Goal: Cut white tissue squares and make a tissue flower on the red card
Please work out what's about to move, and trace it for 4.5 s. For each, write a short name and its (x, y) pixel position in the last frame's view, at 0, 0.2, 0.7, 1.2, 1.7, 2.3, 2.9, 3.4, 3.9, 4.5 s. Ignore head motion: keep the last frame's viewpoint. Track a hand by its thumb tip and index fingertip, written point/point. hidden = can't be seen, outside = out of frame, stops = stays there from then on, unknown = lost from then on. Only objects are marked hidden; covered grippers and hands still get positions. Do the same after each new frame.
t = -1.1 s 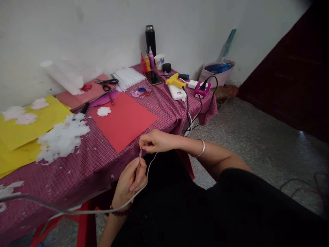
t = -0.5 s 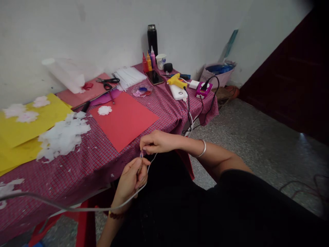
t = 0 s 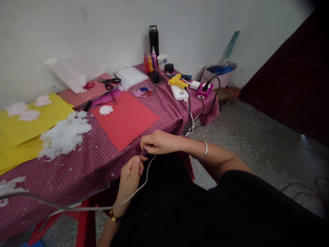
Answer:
thin stick wrapped in pink-purple paper: (142, 154) (141, 152) (142, 154) (142, 155) (142, 155) (141, 155) (139, 153) (141, 153) (139, 155) (127, 157)
left hand: (139, 157)/(145, 164) (139, 157)/(143, 160) (140, 160)/(142, 162) (141, 160)/(144, 162) (140, 160)/(143, 162) (140, 160)/(144, 162) (138, 160)/(140, 158) (140, 159)/(145, 154) (134, 161)/(144, 159) (106, 150)/(129, 145)
right hand: (147, 148)/(145, 152) (145, 145)/(142, 148) (148, 149)/(149, 152) (147, 152)/(146, 153) (147, 148)/(144, 152) (146, 151)/(146, 151) (144, 147)/(142, 149) (147, 149)/(147, 152) (148, 141)/(149, 144) (136, 163)/(134, 155)

